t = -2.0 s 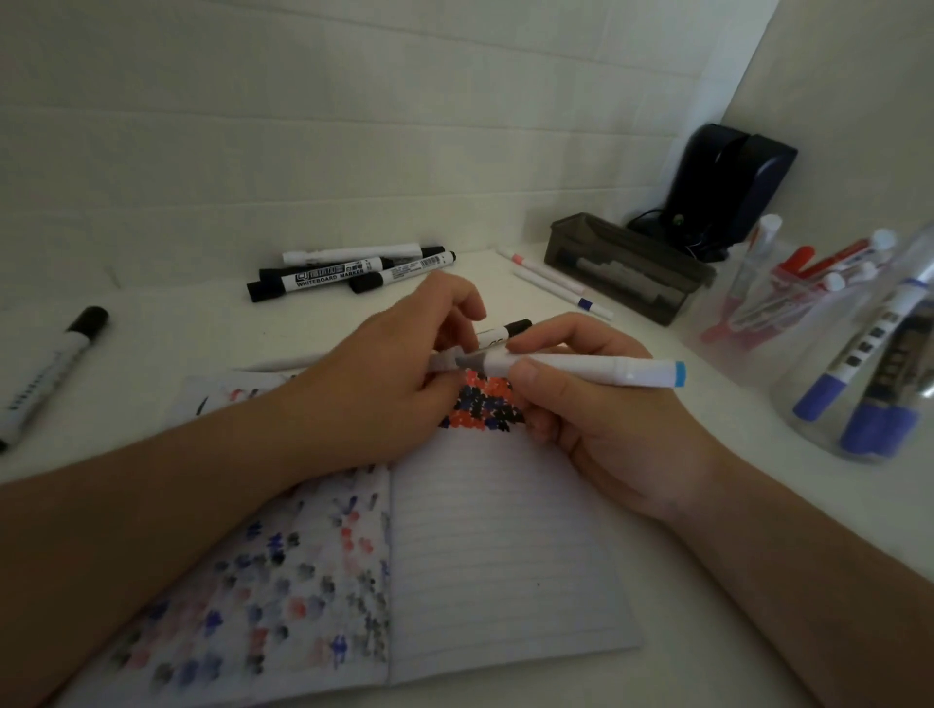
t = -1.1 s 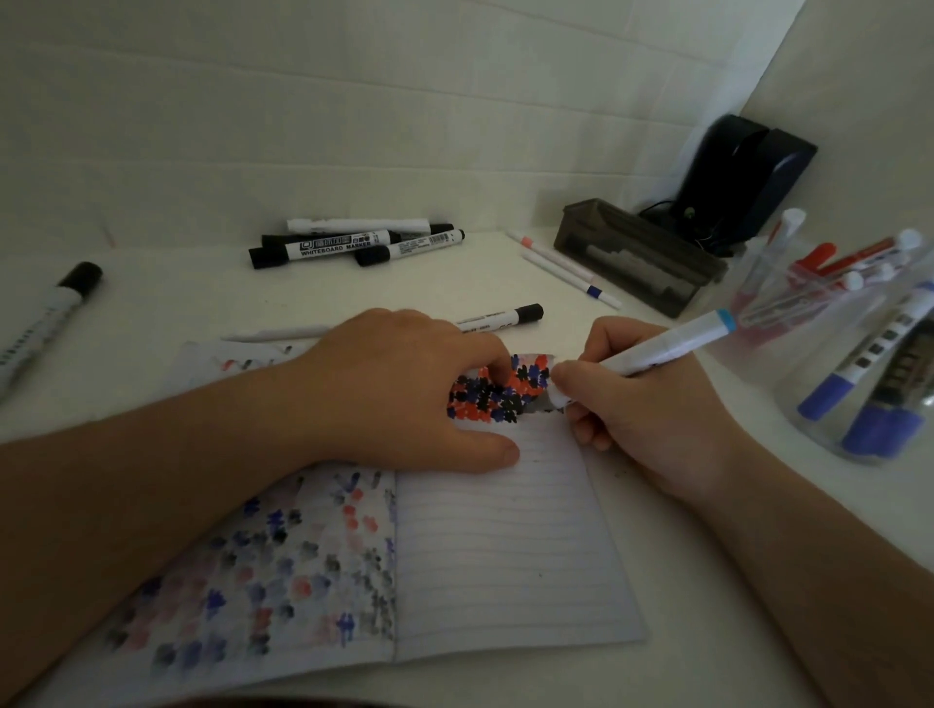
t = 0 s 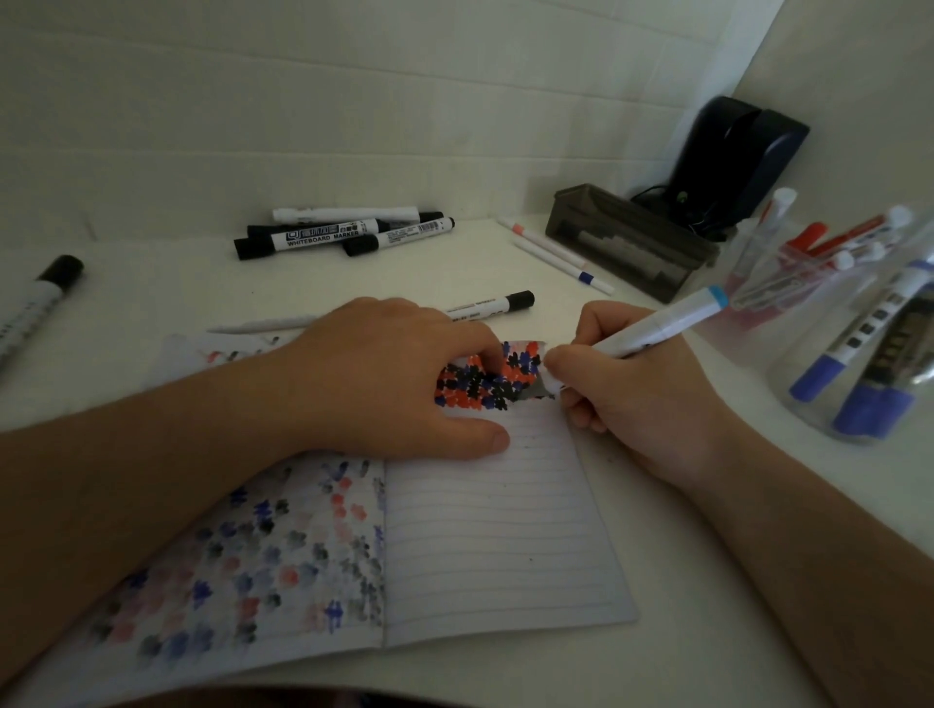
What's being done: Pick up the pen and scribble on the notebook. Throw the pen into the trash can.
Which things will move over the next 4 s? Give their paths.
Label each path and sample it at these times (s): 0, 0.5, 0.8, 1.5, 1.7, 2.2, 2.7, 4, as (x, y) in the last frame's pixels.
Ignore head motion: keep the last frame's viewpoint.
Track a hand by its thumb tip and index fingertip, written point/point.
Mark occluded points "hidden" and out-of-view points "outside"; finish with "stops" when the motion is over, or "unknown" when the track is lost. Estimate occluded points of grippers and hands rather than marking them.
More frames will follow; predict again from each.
white marker with light blue end: (628, 340) (631, 324) (588, 336) (527, 313) (520, 322) (506, 324) (541, 335) hidden
left hand: (524, 433)/(515, 361) (459, 364)/(458, 348) (469, 361)/(464, 345) (482, 308)/(477, 300) (475, 313)/(465, 309) (460, 311)/(458, 313) (506, 342)/(483, 338) outside
right hand: (547, 357)/(576, 375) (554, 329)/(573, 332) (567, 321)/(535, 329) (563, 323)/(550, 320) (553, 330)/(542, 328) (540, 330)/(528, 326) (558, 333)/(562, 346) outside

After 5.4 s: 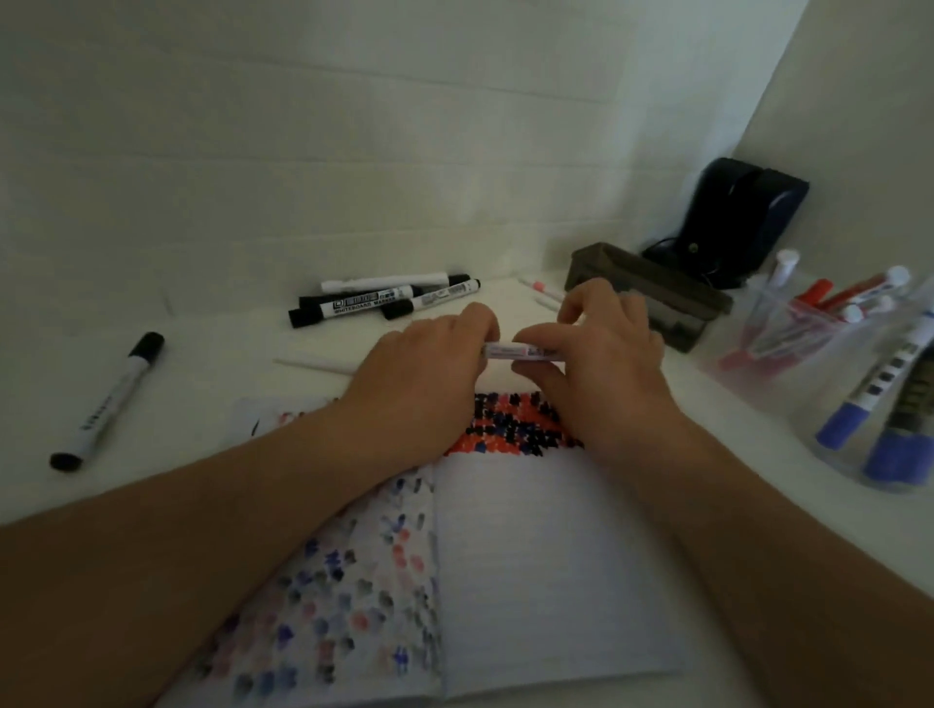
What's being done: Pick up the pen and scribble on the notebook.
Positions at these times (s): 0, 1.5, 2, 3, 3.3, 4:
whiteboard marker with black cap: (508, 350) (567, 368) (574, 346) (654, 394) stops
left hand: (475, 355)/(488, 347) (534, 379)/(561, 345) (573, 441)/(522, 348) (567, 520)/(568, 423) stops
right hand: (515, 360)/(512, 334) (547, 344)/(534, 346) (546, 307)/(516, 317) (568, 409)/(599, 430) (571, 416)/(603, 435) (575, 412)/(601, 430)

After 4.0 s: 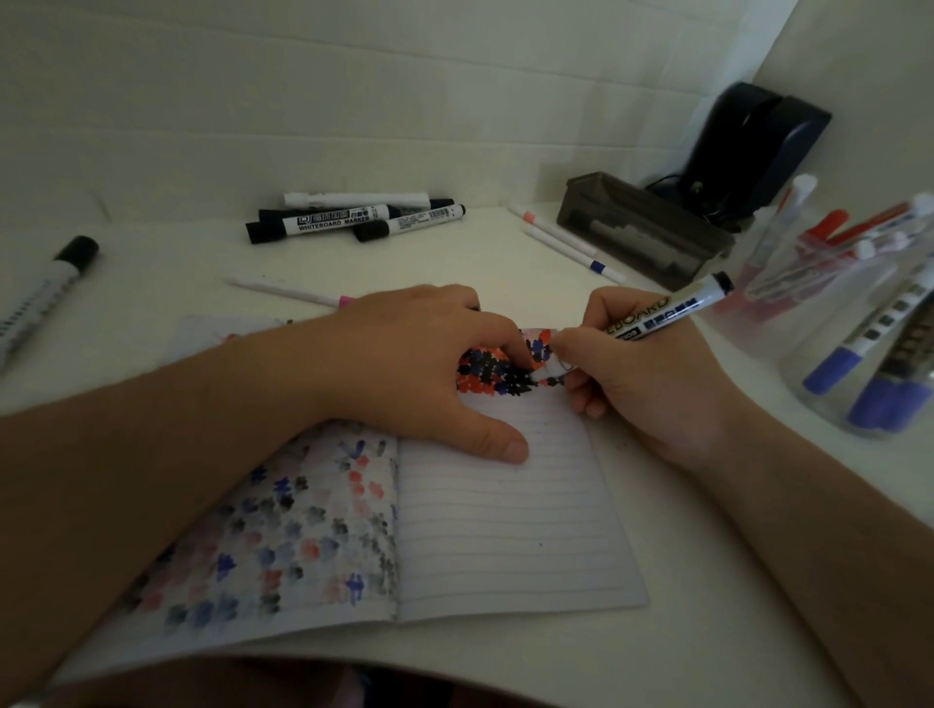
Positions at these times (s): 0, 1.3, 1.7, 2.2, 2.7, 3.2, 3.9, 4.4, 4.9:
whiteboard marker with black cap: (642, 324) (606, 301) (569, 307) (557, 280) (556, 290) (645, 198) hidden hidden hidden
thin white pen with blue band: (575, 254) (575, 254) (575, 254) (575, 254) (575, 254) (575, 254) (561, 273) (574, 288) (580, 295)
left hand: (538, 448)/(546, 357) (492, 342)/(492, 308) (503, 323)/(507, 310) (502, 275)/(497, 276) (519, 271)/(506, 269) (498, 302)/(507, 229) (502, 307)/(513, 249) (539, 315)/(528, 286) (523, 307)/(504, 326)
right hand: (556, 343)/(581, 362) (648, 286)/(575, 295) (591, 301)/(589, 302) (594, 276)/(569, 292) (579, 290)/(562, 302) (678, 175)/(649, 193) (573, 278)/(572, 262) (539, 282)/(567, 294) (521, 289)/(564, 306)

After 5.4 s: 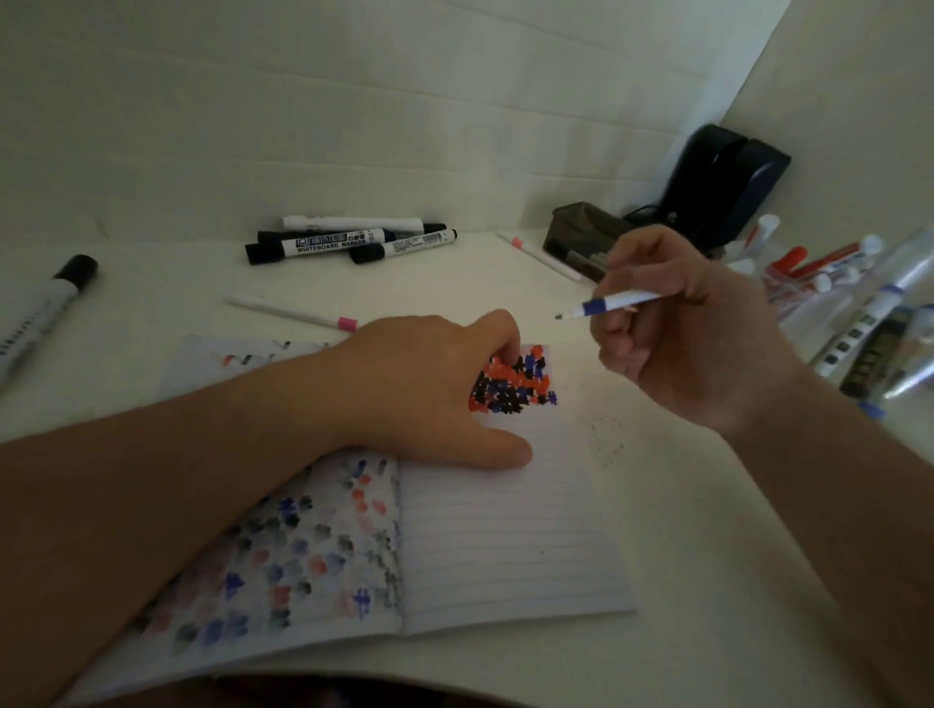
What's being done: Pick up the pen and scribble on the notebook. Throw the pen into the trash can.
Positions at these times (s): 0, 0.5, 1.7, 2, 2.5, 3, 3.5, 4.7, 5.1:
thin white pen with blue band: (620, 301) (625, 366) (617, 369) (620, 365) (626, 344) (563, 351) (557, 358) outside outside
left hand: (539, 445)/(517, 359) (552, 461)/(552, 369) (549, 460)/(551, 375) (547, 462)/(548, 374) (507, 362)/(503, 341) (513, 355)/(505, 349) (500, 354)/(499, 357) outside outside
right hand: (624, 298)/(629, 277) (556, 381)/(585, 394) (552, 383)/(581, 397) (558, 376)/(587, 391) (577, 332)/(595, 345) (583, 344)/(560, 345) (560, 349)/(542, 350) outside outside

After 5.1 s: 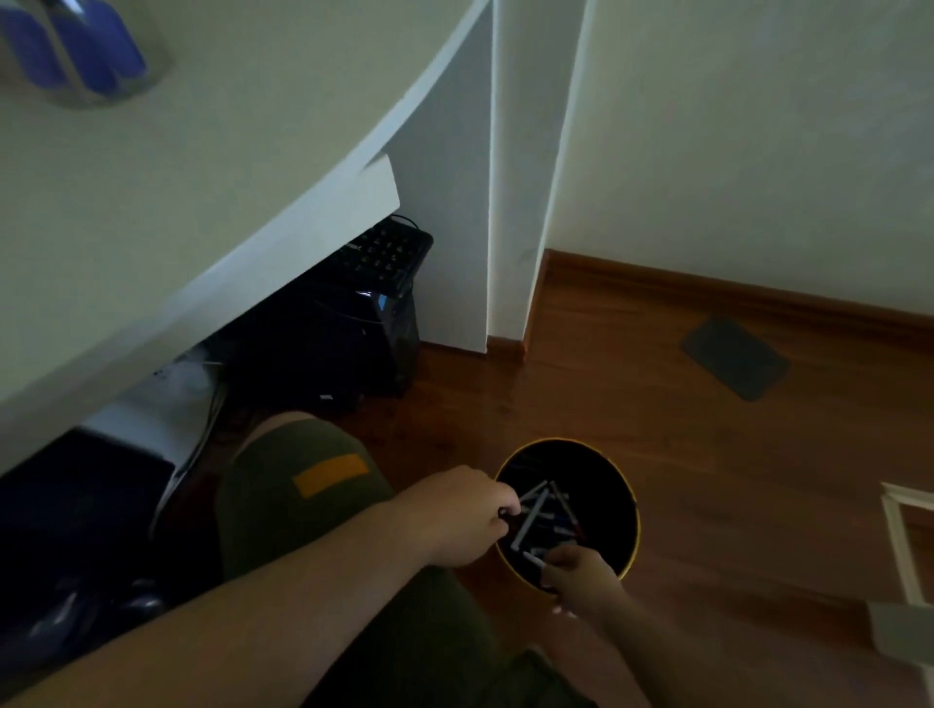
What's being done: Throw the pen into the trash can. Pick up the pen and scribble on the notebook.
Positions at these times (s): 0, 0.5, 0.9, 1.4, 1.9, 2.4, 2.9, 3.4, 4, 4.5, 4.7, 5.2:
left hand: (508, 517)/(523, 503) (288, 350)/(329, 262) outside outside outside outside outside outside outside outside outside outside
right hand: (548, 577)/(548, 570) (335, 386)/(316, 351) outside outside outside outside outside outside outside outside outside outside

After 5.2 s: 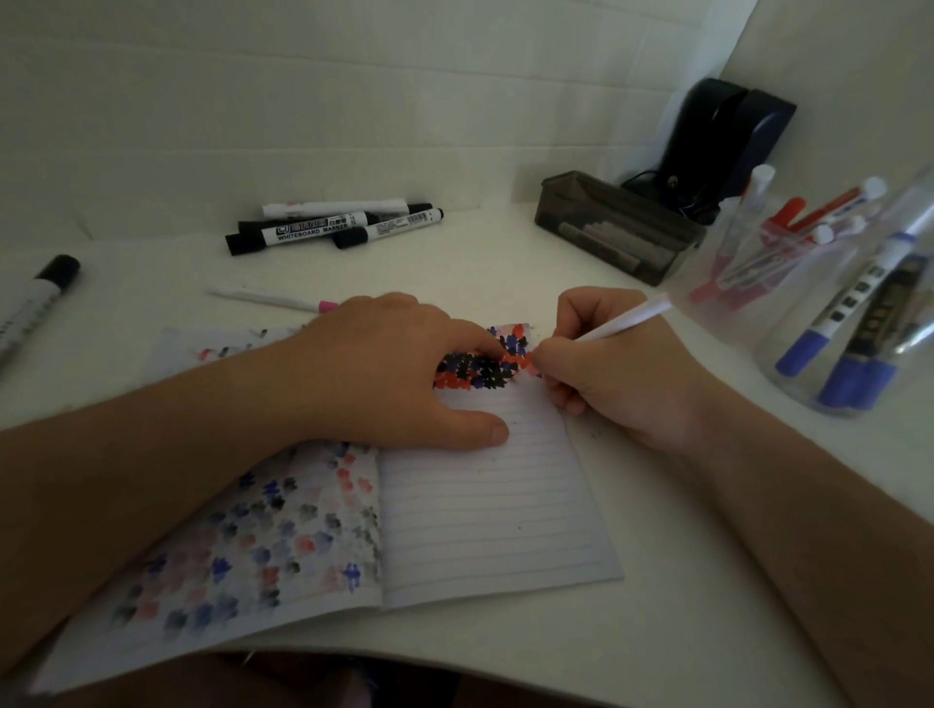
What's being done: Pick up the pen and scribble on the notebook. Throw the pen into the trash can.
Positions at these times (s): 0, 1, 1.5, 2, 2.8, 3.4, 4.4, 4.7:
thin white pen with coral band: (604, 330) (603, 330) (575, 313) (552, 325) (550, 317) (529, 323) outside outside
left hand: (519, 425)/(519, 344) (516, 426)/(513, 342) (483, 339)/(472, 332) (487, 347)/(478, 337) (463, 321)/(467, 333) (498, 342)/(484, 343) outside outside
right hand: (532, 354)/(565, 360) (529, 356)/(562, 362) (612, 310)/(571, 311) (584, 324)/(561, 321) (558, 318)/(543, 313) (536, 324)/(550, 313) outside outside

